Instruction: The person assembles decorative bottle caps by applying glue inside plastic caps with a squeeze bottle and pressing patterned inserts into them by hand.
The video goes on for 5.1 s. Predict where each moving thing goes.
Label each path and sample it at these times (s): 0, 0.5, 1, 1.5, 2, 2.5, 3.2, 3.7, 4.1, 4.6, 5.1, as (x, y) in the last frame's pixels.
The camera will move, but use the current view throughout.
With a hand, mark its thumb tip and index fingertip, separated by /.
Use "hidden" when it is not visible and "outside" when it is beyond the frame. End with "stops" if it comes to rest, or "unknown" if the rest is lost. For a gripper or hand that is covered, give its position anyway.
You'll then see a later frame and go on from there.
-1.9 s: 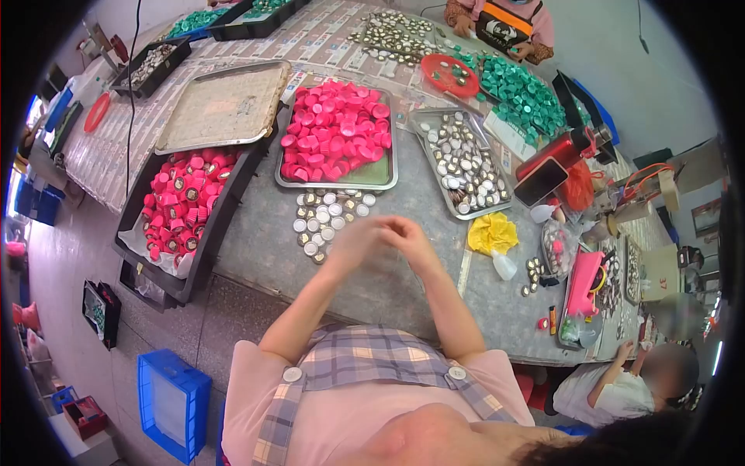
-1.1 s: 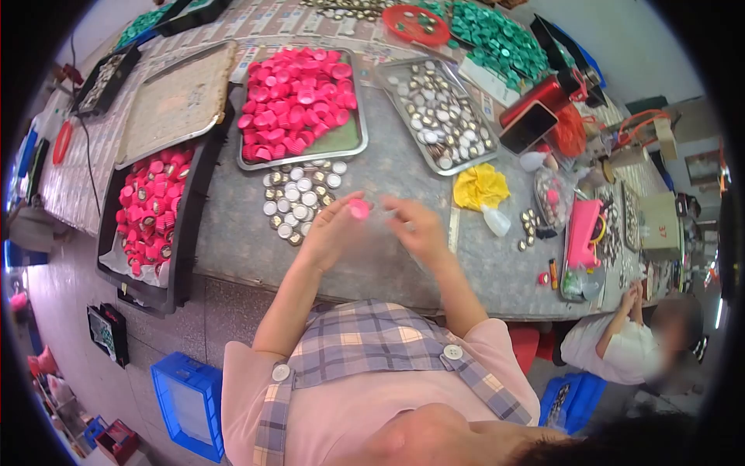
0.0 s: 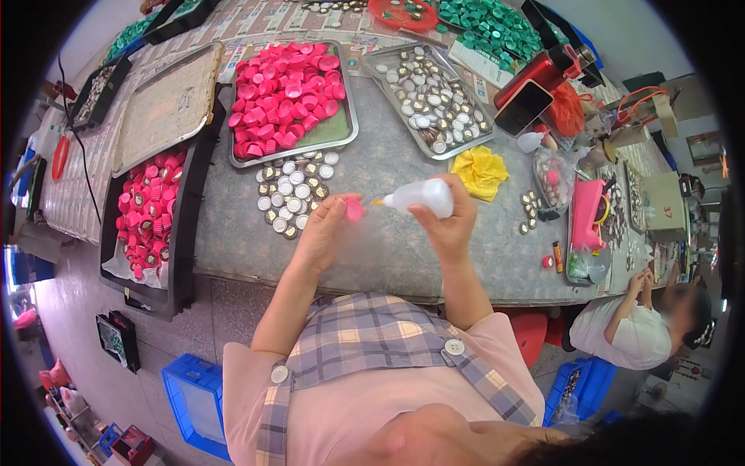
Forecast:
white glue squeeze bottle: (420, 198) (399, 201) (438, 196) (491, 200) stops
pink plastic cap: (353, 209) (353, 209) (347, 207) (328, 198) (278, 187) (292, 193) (318, 198) (340, 202) (341, 205) (345, 208) (347, 209)
round gold-patterned insert: hidden hidden hidden hidden hidden (360, 193) (358, 194) (343, 210) (345, 210) (349, 212) (351, 214)
left hand: (338, 196)/(354, 192) (340, 197)/(357, 198) (346, 206)/(351, 194) (328, 208)/(332, 183) (271, 192)/(283, 171) (279, 193)/(293, 175) (300, 198)/(314, 183) (323, 201)/(337, 188) (326, 203)/(342, 191) (330, 203)/(347, 193) (332, 202)/(351, 194)
right hand: (405, 204)/(428, 185) (377, 209)/(403, 187) (428, 194)/(448, 184) (489, 198)/(500, 198) (334, 229)/(336, 220) (353, 205)/(366, 183) (359, 205)/(368, 190) (352, 223)/(353, 199) (356, 222)/(356, 200) stops

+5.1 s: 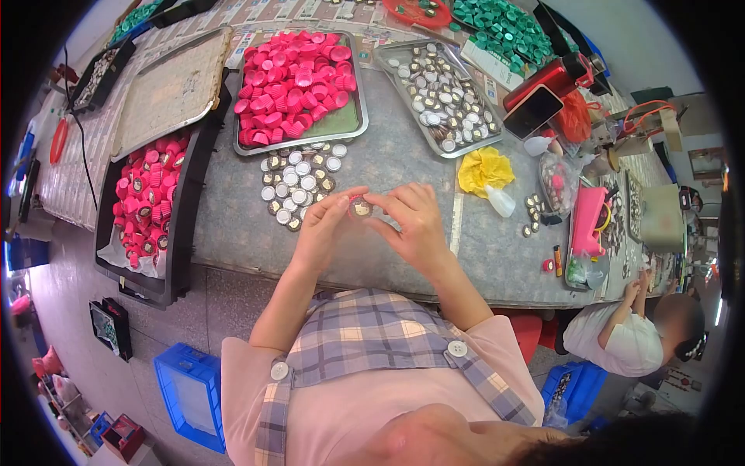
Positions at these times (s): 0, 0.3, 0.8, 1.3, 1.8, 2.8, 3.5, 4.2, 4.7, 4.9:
pink plastic cap: (357, 204) (358, 206) (358, 207) (320, 196) (280, 197) (304, 196) (326, 201) (361, 210) stops
round gold-patterned insert: (362, 209) (363, 211) (393, 197) (543, 207) hidden hidden hidden hidden hidden hidden
round gold-patterned insert: hidden hidden hidden hidden (332, 165) (375, 193) (373, 200) (372, 210) (371, 219) (370, 217)
left hand: (342, 196)/(361, 188) (342, 196)/(361, 189) (342, 196)/(360, 192) (302, 187)/(321, 176) (260, 192)/(279, 177) (286, 187)/(305, 176) (309, 193)/(327, 181) (348, 205)/(363, 200) stops
right hand: (371, 221)/(373, 199) (372, 223)/(374, 200) (399, 210)/(404, 188) (535, 195)/(549, 197) (340, 171)/(337, 157) (375, 201)/(381, 183) (378, 211)/(385, 194) unknown

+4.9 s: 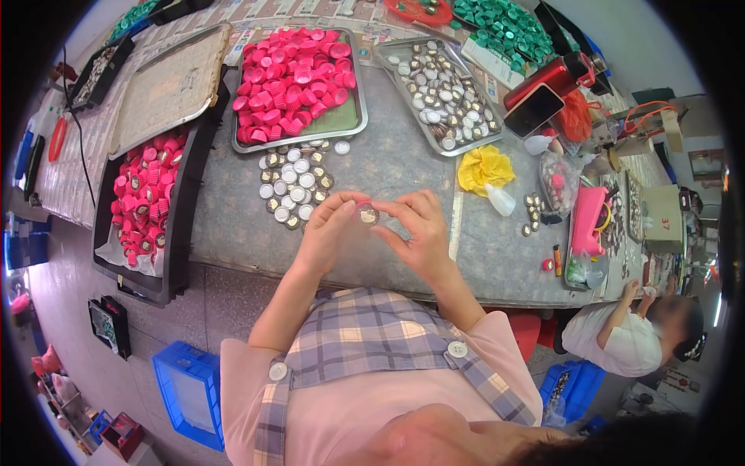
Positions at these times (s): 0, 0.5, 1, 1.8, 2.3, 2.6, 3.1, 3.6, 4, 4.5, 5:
white glue squeeze bottle: (499, 200) (499, 200) (499, 200) (499, 200) (499, 200) (499, 203) (432, 200) (438, 190) (439, 195) (415, 197) (482, 184)
pink plastic cap: hidden hidden hidden hidden hidden (317, 155) (371, 200) (361, 200) (365, 199) (361, 201) (337, 188)
left hand: (349, 202)/(365, 198) (356, 203)/(370, 193) (370, 216)/(377, 196) (150, 193)/(158, 169) (301, 130)/(291, 122) (324, 167)/(314, 157) (371, 216)/(377, 187) (360, 207)/(365, 184) (349, 189)/(361, 176) (351, 193)/(362, 184) (338, 196)/(337, 173)
right hand: (378, 229)/(380, 205) (380, 226)/(380, 204) (374, 220)/(377, 194) (330, 171)/(339, 163) (442, 168)/(449, 169) (496, 202)/(507, 198) (427, 207)/(429, 187) (437, 197)/(440, 180) (427, 200)/(450, 182) (389, 202)/(419, 182) (482, 182)/(489, 179)

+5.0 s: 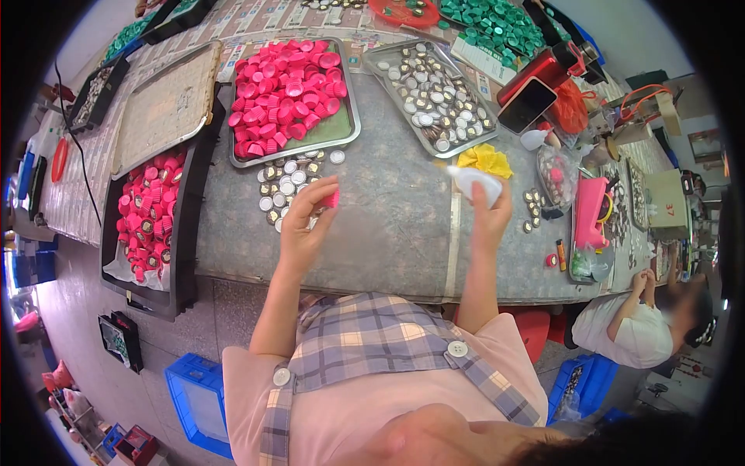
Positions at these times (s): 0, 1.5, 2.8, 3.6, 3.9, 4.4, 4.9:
white glue squeeze bottle: (476, 184) (492, 199) stops
pink plastic cap: (331, 198) (327, 199) (357, 212) (366, 203) (319, 197) hidden hidden
round gold-patterned insert: hidden (373, 194) (362, 214) (365, 207) hidden hidden hidden
pink plastic cap: hidden hidden hidden hidden hidden (296, 129) (342, 198)
left hand: (333, 205)/(330, 183) (310, 200)/(325, 185) (353, 218)/(359, 198) (362, 207)/(369, 193) (315, 200)/(317, 185) (220, 193)/(226, 175) (326, 193)/(336, 178)
right hand: (476, 182)/(483, 178) (375, 203)/(385, 189) (371, 225)/(374, 205) (369, 205)/(363, 193) (343, 198)/(337, 184) (299, 129)/(305, 123) (393, 173)/(391, 161)

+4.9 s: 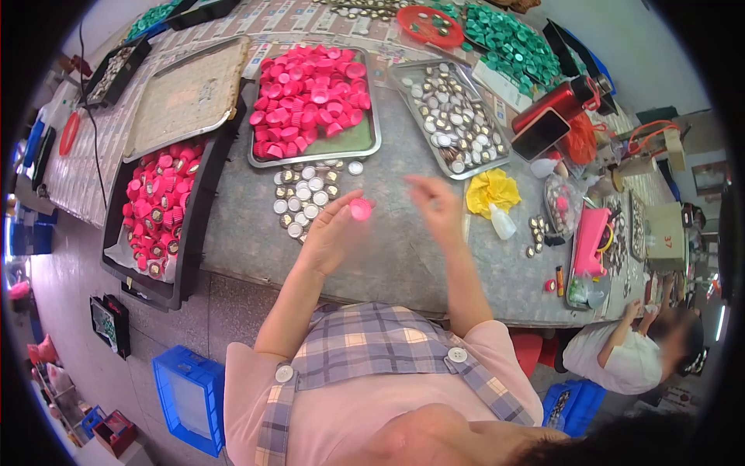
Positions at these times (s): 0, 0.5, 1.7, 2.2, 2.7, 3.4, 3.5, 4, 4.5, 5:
white glue squeeze bottle: (502, 223) (499, 223) (424, 219) (499, 207) (511, 221) stops
pink plastic cap: (361, 210) (368, 214) (369, 217) (349, 201) (311, 189) (349, 205) (356, 207) (369, 213) (376, 213) (379, 217)
round gold-patterned insert: hidden hidden hidden hidden hidden (387, 193) (387, 192) (387, 214) (381, 217) (381, 220)
left hand: (347, 203)/(356, 189) (355, 210)/(364, 193) (363, 213)/(370, 206) (351, 213)/(353, 194) (299, 188)/(316, 174) (334, 203)/(345, 188) (342, 206)/(352, 192) (358, 212)/(362, 196) (364, 216)/(372, 200) (375, 227)/(378, 203)
right hand: (413, 191)/(412, 179) (491, 224)/(504, 222) (400, 224)/(426, 207) (498, 208)/(501, 205) (453, 197)/(461, 185) (395, 204)/(406, 188) (393, 207)/(404, 188) (392, 226)/(397, 207) stops

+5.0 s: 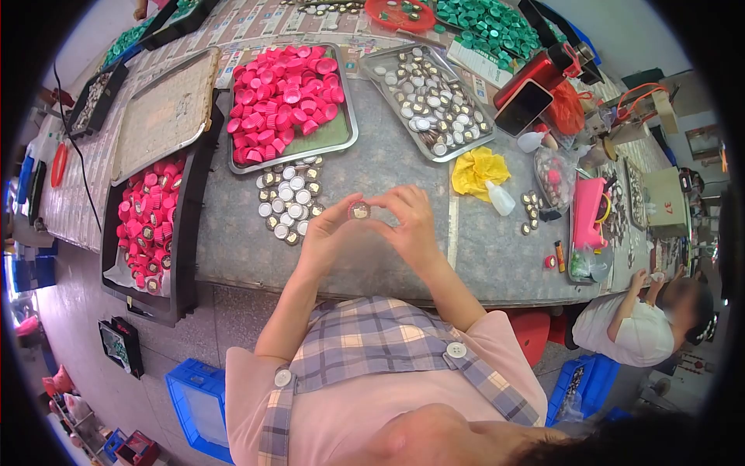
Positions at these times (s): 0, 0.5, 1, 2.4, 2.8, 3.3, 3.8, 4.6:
pink plastic cap: (359, 209) (365, 212) (368, 210) (168, 193) hidden hidden hidden hidden
pink plastic cap: hidden hidden hidden hidden hidden (326, 115) (308, 144) (348, 210)
left hand: (356, 219)/(358, 195) (359, 219)/(364, 200) (365, 215)/(370, 197) (165, 205)/(170, 183) (219, 209)/(228, 191) (254, 198)/(261, 182) (281, 199)/(286, 180) (344, 213)/(347, 192)
right hand: (368, 219)/(374, 198) (365, 223)/(366, 204) (368, 218)/(366, 202) (358, 163)/(355, 156) (289, 100)/(298, 83) (321, 110)/(319, 104) (319, 154)/(319, 144) (491, 207)/(504, 207)

